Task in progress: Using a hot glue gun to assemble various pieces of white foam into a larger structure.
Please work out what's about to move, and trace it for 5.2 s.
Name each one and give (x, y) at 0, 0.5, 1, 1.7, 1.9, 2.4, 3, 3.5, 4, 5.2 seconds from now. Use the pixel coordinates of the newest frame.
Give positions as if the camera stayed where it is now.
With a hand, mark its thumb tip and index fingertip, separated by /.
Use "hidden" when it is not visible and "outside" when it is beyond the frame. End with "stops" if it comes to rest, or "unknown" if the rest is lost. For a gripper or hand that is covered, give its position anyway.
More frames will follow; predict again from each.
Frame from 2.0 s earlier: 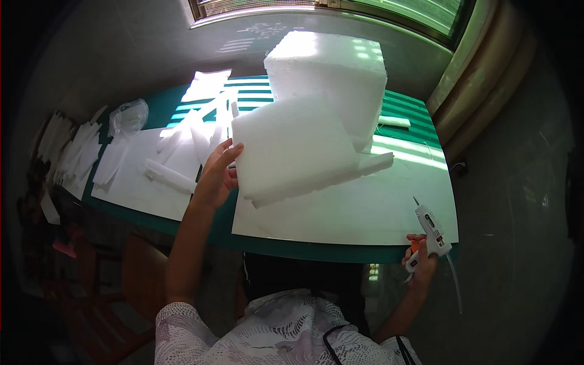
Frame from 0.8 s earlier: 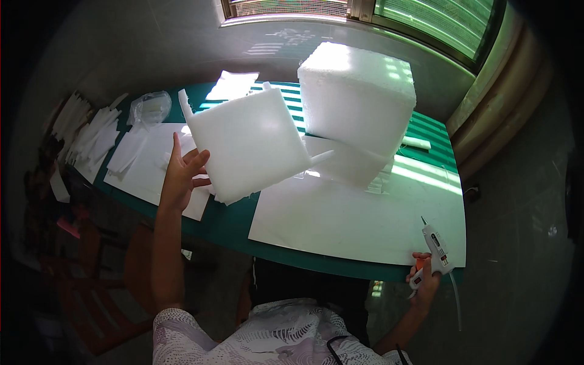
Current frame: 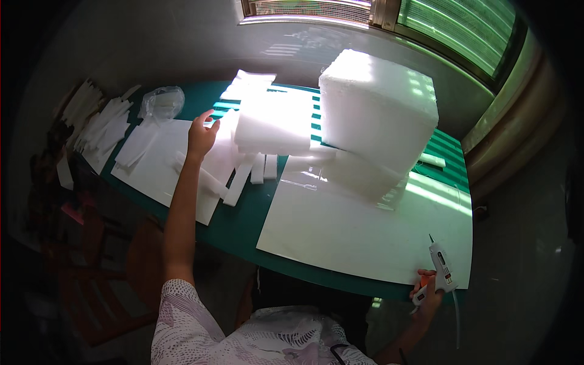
square white foam panel: (274, 121) (278, 120) (283, 122) stops
white hot glue gun: (442, 269) (440, 267) (439, 270) (440, 269) (445, 267) (454, 234) (451, 232) (451, 229) (454, 234) hidden
thick white foam strip: (208, 181) (208, 181) (208, 181) (208, 181) (208, 181) (208, 181) (208, 181) (208, 181) (208, 181) (186, 168)
left hand: (218, 120)/(212, 111) (239, 145)/(231, 134) (241, 150)/(239, 143) (239, 144)/(235, 147) (237, 141)/(234, 150) (232, 138)/(232, 147) (233, 144)/(235, 146) (223, 143)/(226, 157) (270, 123)/(276, 136) (233, 199)/(230, 176)
right hand: (433, 274)/(427, 273) (431, 272)/(425, 270) (431, 275)/(425, 274) (431, 274)/(426, 274) (435, 273)/(430, 272) (456, 250)/(462, 241) (457, 247)/(461, 236) (457, 247)/(458, 231) (460, 253)/(462, 231) (421, 224)/(417, 196)

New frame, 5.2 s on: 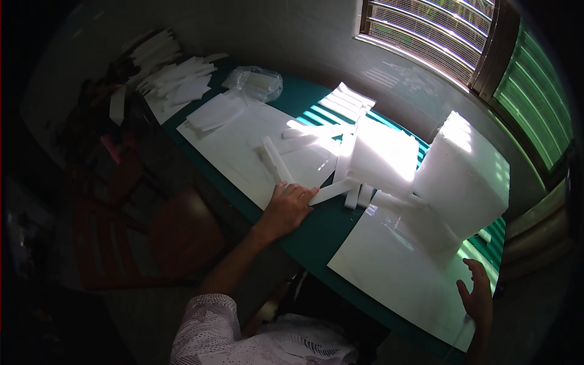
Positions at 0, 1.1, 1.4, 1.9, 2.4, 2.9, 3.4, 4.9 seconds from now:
square white foam panel: (383, 157) (383, 157) (383, 157) (383, 157) (379, 146) (376, 145) (376, 146) (387, 143)
thick white foam strip: (278, 163) (269, 154) (253, 169) stops
white foam edge strip: hidden hidden hidden hidden hidden hidden (350, 142) (351, 120)
left hand: (310, 210)/(316, 188) (291, 180)/(287, 167) (304, 170)/(302, 157) (347, 147)/(348, 145) (347, 144)/(348, 142) (351, 145)/(353, 145) (352, 147)/(349, 141) (345, 143)/(338, 135)
right hand: (459, 287)/(466, 263) (446, 321)/(455, 299) (436, 323)/(446, 303) (405, 240)/(407, 217) (364, 182)/(357, 147) (362, 183)/(358, 149) (366, 188)/(360, 153) (418, 152)/(431, 156)

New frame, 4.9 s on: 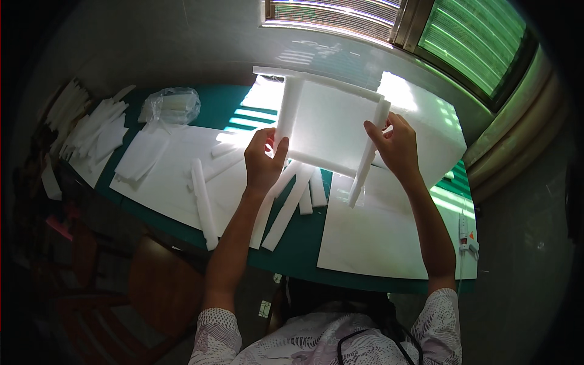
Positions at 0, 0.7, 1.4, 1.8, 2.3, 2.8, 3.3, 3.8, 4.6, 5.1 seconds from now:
square white foam panel: (330, 125) (326, 138) (325, 137) (343, 137) (346, 147) (330, 163) (322, 167) (320, 167) (319, 170) (299, 155)
white foam edge strip: (287, 114) (280, 115) (252, 116) hidden hidden hidden hidden hidden hidden hidden
white foam edge strip: (370, 153) (359, 168) (357, 168) (370, 175) (381, 182) (370, 186) (364, 186) (362, 187) (365, 191) (393, 187)
white foam edge strip: (319, 163) (309, 173) (301, 172) (319, 170) (329, 184) (314, 206) (312, 207) (305, 206) (303, 209) (287, 196)
wide white foam edge strip: (319, 80) (321, 92) (320, 89) (344, 81) (341, 92) (317, 107) (306, 118) (303, 118) (300, 119) (275, 107)
left hand: (287, 139)/(278, 133) (278, 134)/(268, 132) (250, 127)/(248, 128) (263, 136)/(247, 120) (287, 133)/(299, 133) (276, 144)/(294, 140) (290, 157)/(295, 145) (288, 154)/(291, 149) (285, 155)/(288, 146) (264, 140)/(266, 133)
right hand: (366, 125)/(379, 124) (364, 142)/(368, 145) (365, 141)/(366, 140) (380, 141)/(381, 140) (383, 148)/(382, 147) (370, 154)/(370, 157) (362, 154)/(367, 154) (365, 154)/(366, 156) (372, 158)/(362, 155) (392, 154)/(387, 154)

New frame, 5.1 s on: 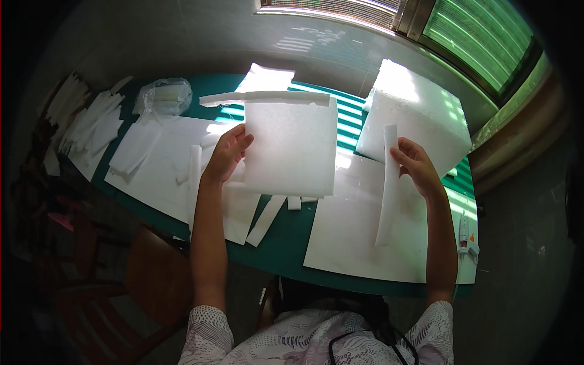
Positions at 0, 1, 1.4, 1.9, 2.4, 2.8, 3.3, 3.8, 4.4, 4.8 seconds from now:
square white foam panel: (289, 148) (269, 95) (272, 100) (244, 96) (243, 95) (222, 99) (226, 94) (237, 94) (261, 81) (282, 85)
white foam edge strip: (276, 190) (298, 134) (296, 144) (324, 155) (346, 137) (400, 126) (482, 139) (305, 165) (293, 178) (293, 178)
wide white foam edge strip: (265, 97) (216, 91) (215, 87) (192, 91) (192, 91) (178, 102) (181, 101) (186, 99) (246, 107) (264, 120)
left hand: (251, 132)/(256, 124) (243, 121)/(239, 114) (236, 120)/(234, 114) (214, 118)/(213, 117) (212, 117)/(212, 115) (205, 121)/(200, 121) (208, 118)/(202, 117) (213, 117)/(209, 115) (247, 125)/(234, 117) (263, 130)/(251, 115)
right hand: (389, 149)/(385, 149) (296, 120)/(308, 141) (301, 133)/(302, 146) (325, 140)/(327, 151) (354, 120)/(356, 135) (412, 107)/(414, 127) (510, 121)/(502, 136) (298, 146)/(315, 160) (269, 119)/(266, 98) (284, 110)/(280, 95)

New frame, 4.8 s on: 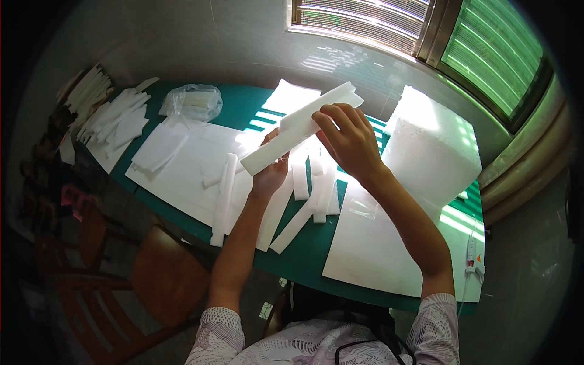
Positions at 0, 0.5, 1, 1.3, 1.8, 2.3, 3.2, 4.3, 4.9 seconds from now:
square white foam panel: (315, 104) (316, 117) (317, 119) (319, 118) (280, 106) (237, 94) (231, 122) (293, 185) (396, 237)
wide white foam edge strip: (299, 135) (303, 148) (337, 142) (416, 91) (473, 94) (416, 124) (331, 149) stops
left hand: (294, 145)/(285, 129) (289, 143)/(284, 129) (281, 141)/(282, 129) (282, 142)/(280, 128) (257, 132)/(248, 127) (228, 128)/(213, 125) (204, 162)/(194, 151) (270, 228)/(251, 200) (305, 218)/(299, 199)
right hand: (318, 127)/(317, 114) (323, 137)/(320, 127) (339, 132)/(340, 120) (388, 100)/(395, 91) (470, 89)/(469, 84) (409, 113)/(408, 91) (287, 170)/(281, 146) (360, 188)/(354, 159) (432, 231)/(437, 208)

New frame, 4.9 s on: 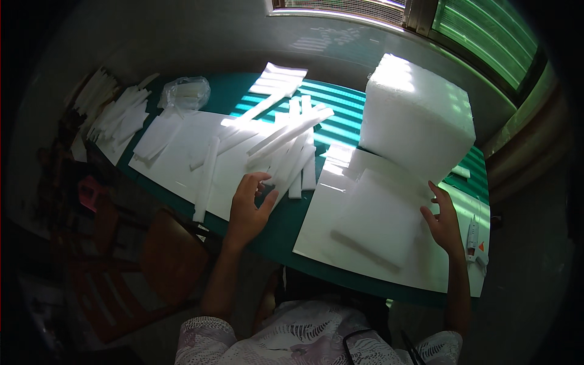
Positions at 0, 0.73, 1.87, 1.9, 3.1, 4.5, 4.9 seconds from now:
long white foam strip: (287, 178) (287, 178) (287, 178) (287, 178) (274, 176) (337, 273) (292, 241)
wide white foam edge strip: (290, 135) (261, 148) (243, 150) stops
left hand: (275, 194)/(269, 176) (236, 154)/(234, 140) (333, 236)/(338, 208) (338, 243)/(345, 214) (265, 187)/(266, 178) (316, 265)/(315, 252) (294, 242)/(293, 229)
right hand: (422, 210)/(427, 185) (392, 261)/(394, 234) (392, 265)/(388, 241) (392, 265)/(387, 241) (392, 277)/(395, 256) (401, 252)/(409, 243) (404, 250)/(411, 231)

